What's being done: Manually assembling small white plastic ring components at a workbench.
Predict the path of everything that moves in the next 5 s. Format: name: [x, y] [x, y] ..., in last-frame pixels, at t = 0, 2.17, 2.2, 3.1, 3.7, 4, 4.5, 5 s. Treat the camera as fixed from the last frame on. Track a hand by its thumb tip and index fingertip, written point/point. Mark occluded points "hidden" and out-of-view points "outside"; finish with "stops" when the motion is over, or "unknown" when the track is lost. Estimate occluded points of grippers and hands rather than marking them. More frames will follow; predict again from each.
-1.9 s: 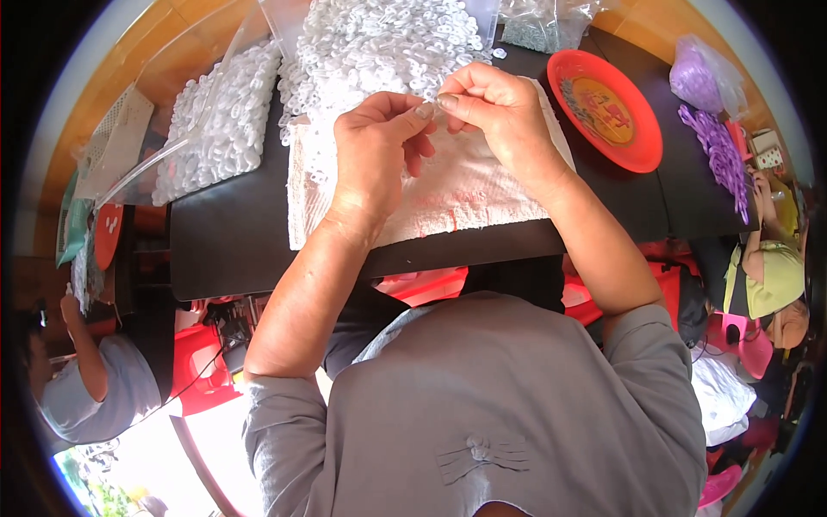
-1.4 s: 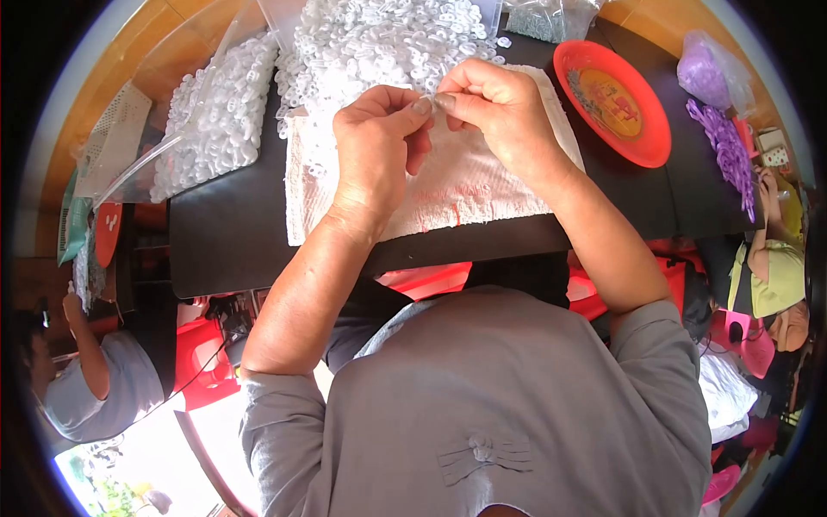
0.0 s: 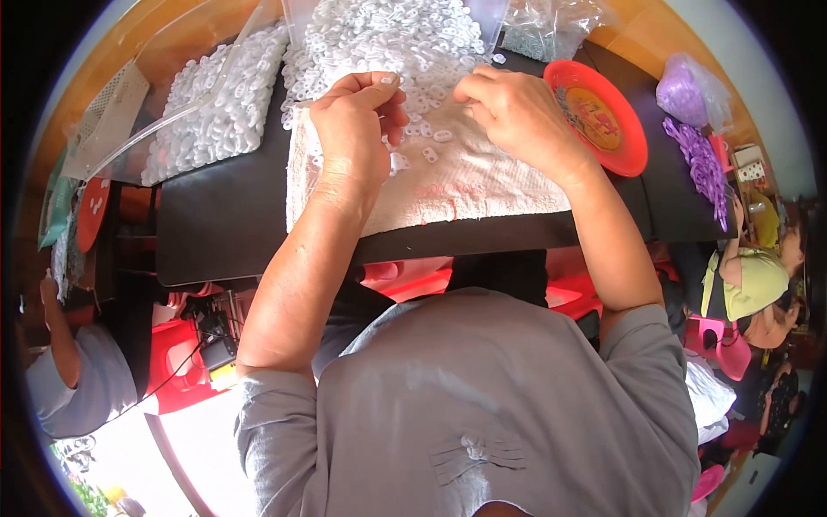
small white plastic ring insert: [395, 80] [445, 111] [444, 110] [437, 100] hidden hidden hidden hidden
left hand: [387, 78]/[392, 82] [459, 117]/[448, 99] [458, 117]/[447, 98] [452, 102]/[430, 94] [236, 41]/[231, 30] [418, 154]/[435, 147] [414, 159]/[419, 156] [415, 160]/[418, 157]
right hand: [476, 110]/[469, 106] [457, 93]/[461, 119] [457, 93]/[461, 120] [452, 84]/[447, 114] [479, 82]/[483, 82] [505, 100]/[506, 96] [495, 115]/[496, 115] [506, 118]/[502, 115]

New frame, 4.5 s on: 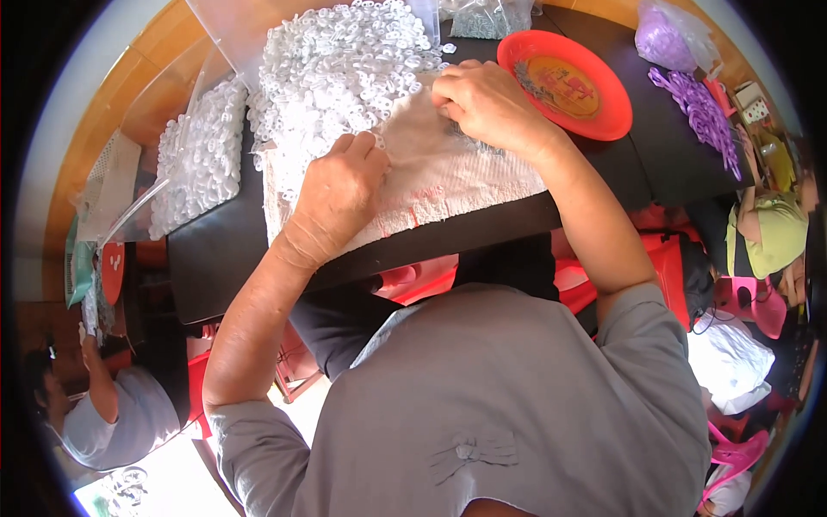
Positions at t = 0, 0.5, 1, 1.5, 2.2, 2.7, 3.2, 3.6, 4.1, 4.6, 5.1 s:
small white plastic ring insert: hidden hidden hidden hidden [380, 109] [370, 103] [365, 120] [363, 119] [367, 119] [375, 110] [371, 111]
left hand: [375, 174]/[377, 170] [375, 175]/[375, 172] [396, 180]/[395, 178] [393, 182]/[394, 178] [379, 120]/[376, 113] [366, 109]/[368, 112] [357, 121]/[353, 123] [356, 119]/[355, 120] [359, 119]/[352, 123] [367, 121]/[374, 106] [367, 117]/[369, 114]
right hand: [452, 109]/[453, 108] [464, 108]/[459, 106] [461, 118]/[458, 115] [441, 127]/[432, 123] [380, 97]/[378, 104] [379, 97]/[378, 95] [426, 105]/[417, 95] [429, 109]/[424, 103] [450, 122]/[435, 121] [425, 115]/[422, 109] [392, 111]/[389, 105]

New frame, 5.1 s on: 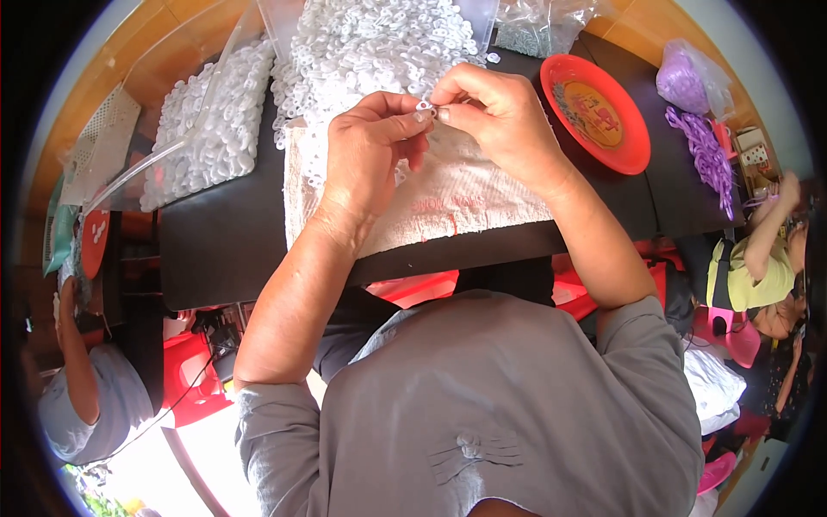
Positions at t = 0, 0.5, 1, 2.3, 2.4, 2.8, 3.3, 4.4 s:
small white plastic ring insert: [424, 106] [429, 111] [429, 114] [431, 110] [431, 111] [433, 114] [432, 117] [355, 85]
left hand: [420, 112]/[421, 109] [422, 114]/[426, 112] [423, 116]/[427, 114] [426, 113]/[428, 117] [427, 114]/[428, 118] [430, 119]/[429, 121] [431, 121]/[428, 125] [352, 89]/[353, 93]
right hand: [446, 111]/[445, 104] [454, 112]/[451, 107] [446, 119]/[441, 113] [449, 107]/[449, 110] [448, 109]/[450, 111] [449, 112]/[451, 112] [450, 118]/[455, 114] [399, 75]/[392, 67]

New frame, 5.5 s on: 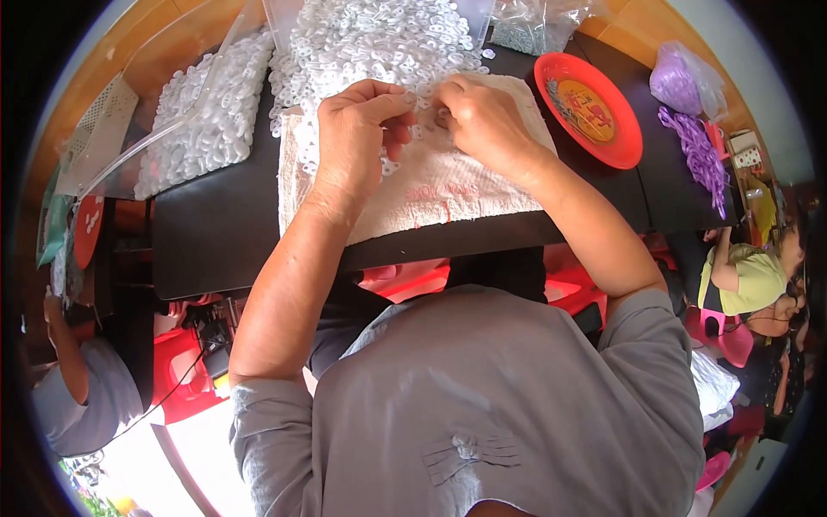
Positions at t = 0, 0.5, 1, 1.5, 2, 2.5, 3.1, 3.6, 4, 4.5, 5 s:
small white plastic ring insert: [410, 97] [428, 104] [429, 103] [426, 106] [427, 108] [431, 99] [438, 117] [437, 125] [424, 122] [158, 55] hidden
small white plastic ring shell: hidden [452, 95] [445, 100] [445, 101] [438, 110] [439, 94] [441, 105] [438, 117] [422, 116] [161, 57] hidden
left hand: [406, 97]/[407, 100] [421, 104]/[422, 110] [424, 106]/[425, 111] [422, 108]/[423, 112] [425, 109]/[426, 112] [432, 103]/[428, 101] [453, 123]/[438, 93] [451, 133]/[433, 110] [438, 116]/[415, 107] [154, 41]/[146, 37] [417, 105]/[415, 102]
right hand: [451, 116]/[445, 109] [455, 92]/[441, 87] [447, 96]/[433, 89] [448, 98]/[436, 92] [441, 101]/[428, 95] [446, 92]/[442, 107] [449, 93]/[440, 116] [443, 106]/[444, 133] [434, 97]/[434, 127] [439, 122]/[436, 117] [435, 124]/[428, 118]

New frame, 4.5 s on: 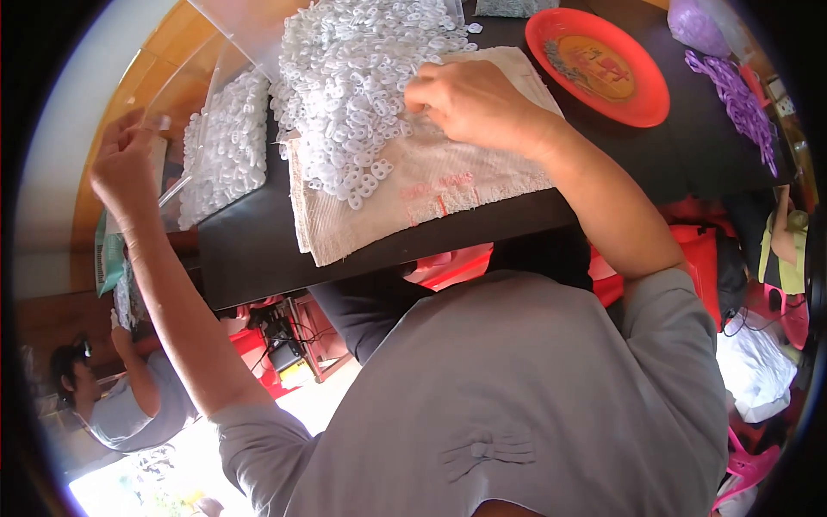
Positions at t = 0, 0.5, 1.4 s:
left hand: [152, 114]/[145, 112] [400, 104]/[398, 101] [399, 86]/[411, 92]
right hand: [434, 112]/[430, 109] [433, 115]/[425, 111] [424, 82]/[423, 79]

